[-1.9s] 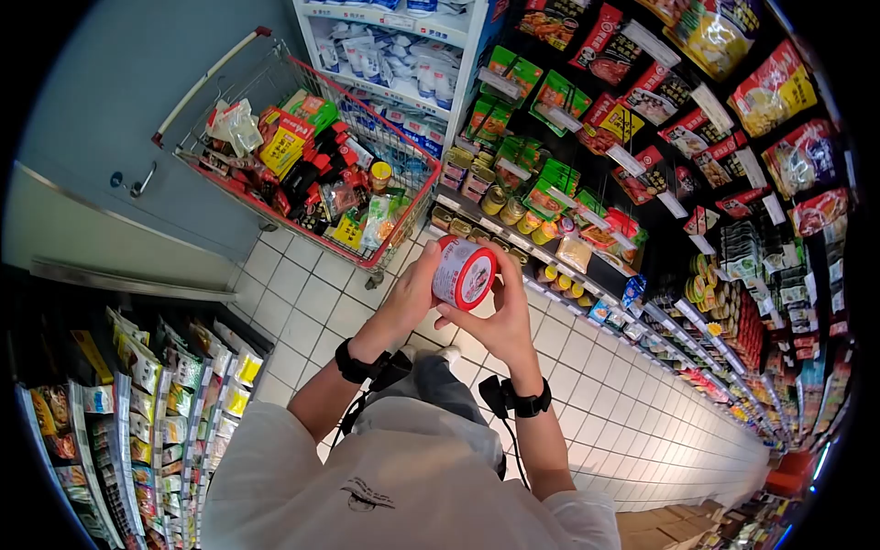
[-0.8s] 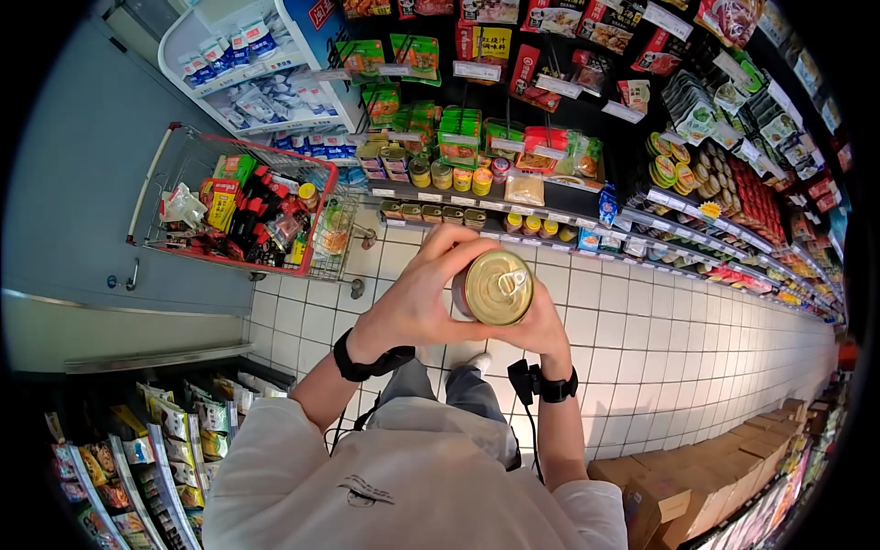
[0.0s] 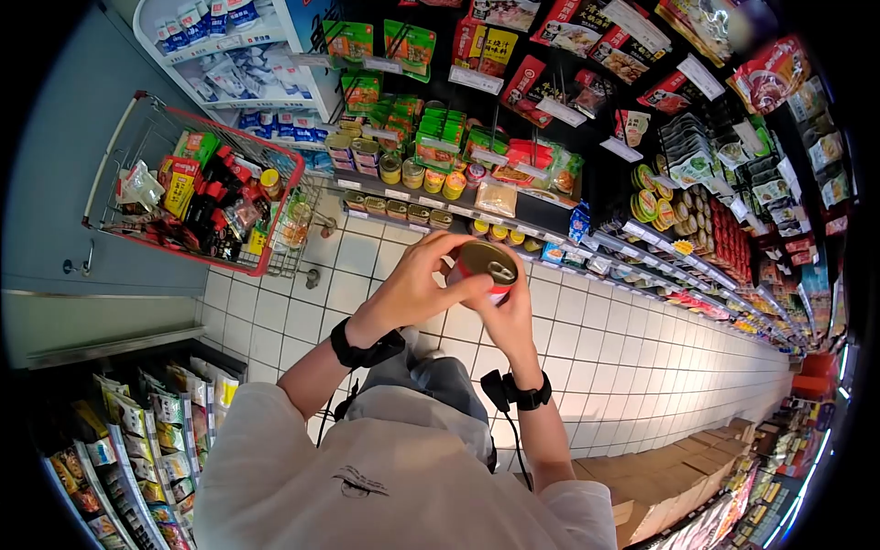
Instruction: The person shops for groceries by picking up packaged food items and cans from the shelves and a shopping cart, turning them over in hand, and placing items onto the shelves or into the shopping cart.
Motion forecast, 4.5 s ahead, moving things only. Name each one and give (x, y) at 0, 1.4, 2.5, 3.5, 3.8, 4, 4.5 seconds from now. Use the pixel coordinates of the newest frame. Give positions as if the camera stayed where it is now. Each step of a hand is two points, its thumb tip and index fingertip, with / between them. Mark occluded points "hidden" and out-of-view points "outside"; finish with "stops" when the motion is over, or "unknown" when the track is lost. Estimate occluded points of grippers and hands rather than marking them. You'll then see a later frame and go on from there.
red-lidded can: (483, 271) (554, 170) (473, 202) (457, 195) (460, 194) (464, 194) (476, 190)
left hand: (479, 297)/(479, 239) (534, 212)/(538, 180) (471, 210)/(468, 192) (456, 213)/(459, 198) (456, 214)/(462, 200) (458, 215)/(465, 200) (462, 215)/(471, 199)
right hand: (462, 288)/(491, 245) (537, 193)/(524, 198) (472, 212)/(479, 197) (465, 202)/(471, 194) (466, 201)/(472, 193) (468, 200)/(474, 193) (472, 200)/(479, 191)

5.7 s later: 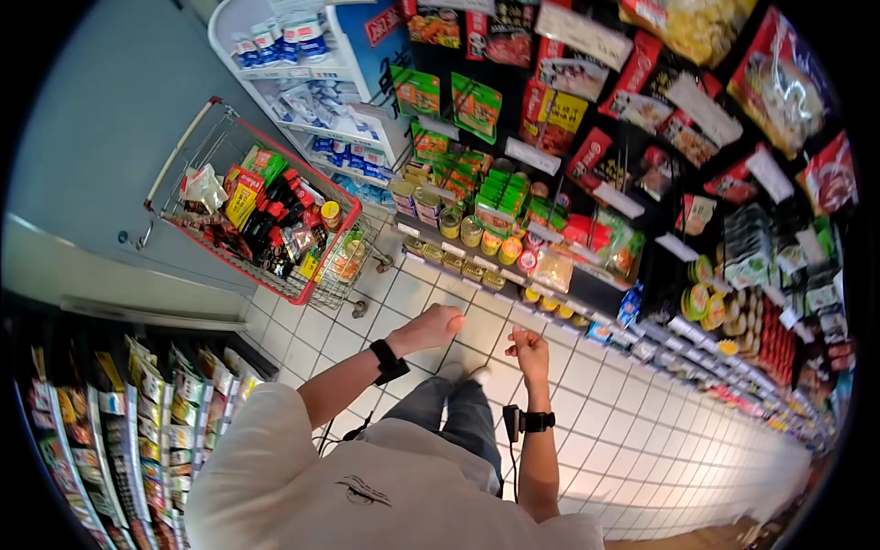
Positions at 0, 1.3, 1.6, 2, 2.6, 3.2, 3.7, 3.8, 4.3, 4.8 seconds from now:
red-lidded can: (356, 246) (356, 246) (356, 246) (349, 242) (337, 236) (235, 180) (273, 179) (285, 180) (336, 208) (412, 306)
left hand: (460, 323)/(457, 327) (285, 212)/(287, 216) (318, 238)/(319, 231) (336, 237)/(341, 223) (316, 234)/(325, 213) (202, 189)/(192, 153) (213, 199)/(198, 145) (230, 196)/(210, 139) (272, 229)/(256, 149) (361, 360)/(356, 271)
right hand: (515, 326)/(510, 341) (319, 216)/(315, 218) (313, 221)/(309, 221) (322, 228)/(320, 233) (317, 220)/(314, 221) (225, 182)/(237, 162) (234, 186)/(246, 158) (241, 189)/(254, 160) (315, 198)/(333, 175) (402, 345)/(413, 294)

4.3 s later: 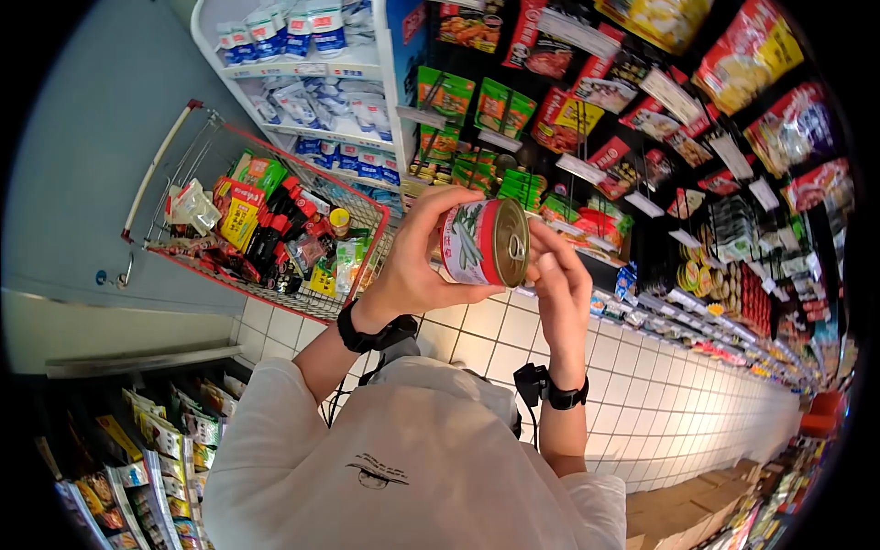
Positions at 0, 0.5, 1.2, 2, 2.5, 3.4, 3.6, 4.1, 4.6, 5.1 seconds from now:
red-lidded can: (484, 243) (601, 362) (515, 419) (562, 473) (621, 459) (575, 295) (566, 280) (543, 273) (546, 260) (548, 252)
left hand: (491, 286)/(476, 194) (585, 384)/(608, 320) (504, 427)/(518, 369) (537, 474)/(558, 434) (582, 461)/(596, 421) (553, 320)/(556, 301) (544, 302)/(548, 282) (529, 281)/(533, 264) (537, 263)/(540, 247) (536, 253)/(541, 239)
right hand: (543, 254)/(532, 223) (620, 363)/(606, 323) (515, 400)/(539, 356) (541, 469)/(561, 430) (587, 454)/(599, 420) (552, 323)/(553, 304) (545, 302)/(547, 286) (532, 281)/(537, 265) (539, 263)/(548, 249) (538, 253)/(545, 242)

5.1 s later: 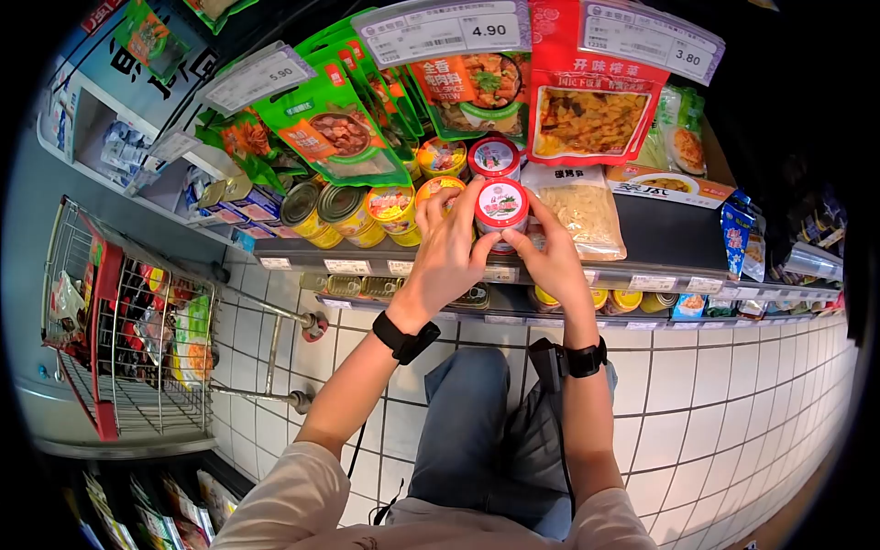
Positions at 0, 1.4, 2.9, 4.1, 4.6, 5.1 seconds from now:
green and white noodle packet: (191, 340) (191, 340) (191, 340) (191, 340) (187, 349) (165, 351)

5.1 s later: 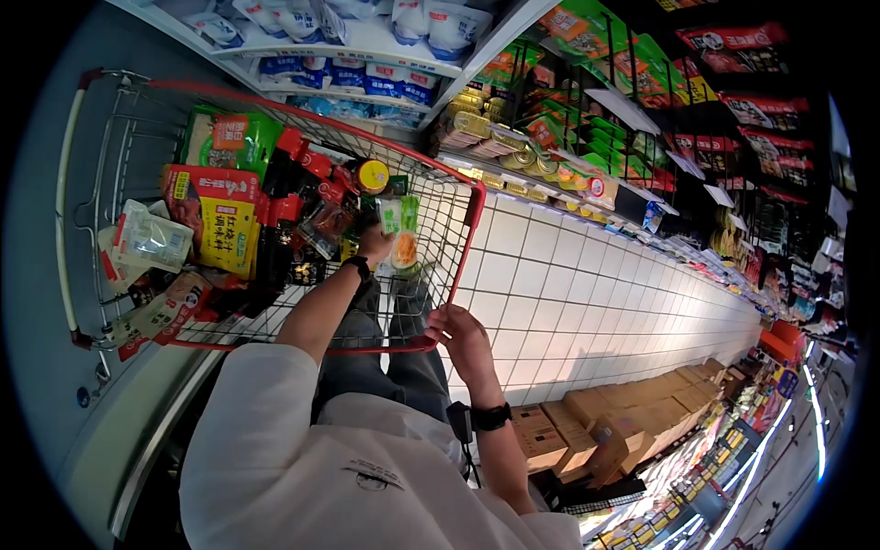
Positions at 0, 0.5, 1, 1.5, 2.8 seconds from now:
green and white noodle packet: (399, 235) (388, 262) (343, 288) (358, 349) (371, 309)
left hand: (394, 234)/(389, 231) (389, 275)/(389, 259) (327, 477)/(291, 445) (210, 512)/(194, 458) (286, 380)/(292, 356)
right hand: (456, 308)/(441, 308) (443, 310)/(435, 285) (289, 448)/(305, 316) (388, 508)/(320, 415) (444, 397)/(413, 367)

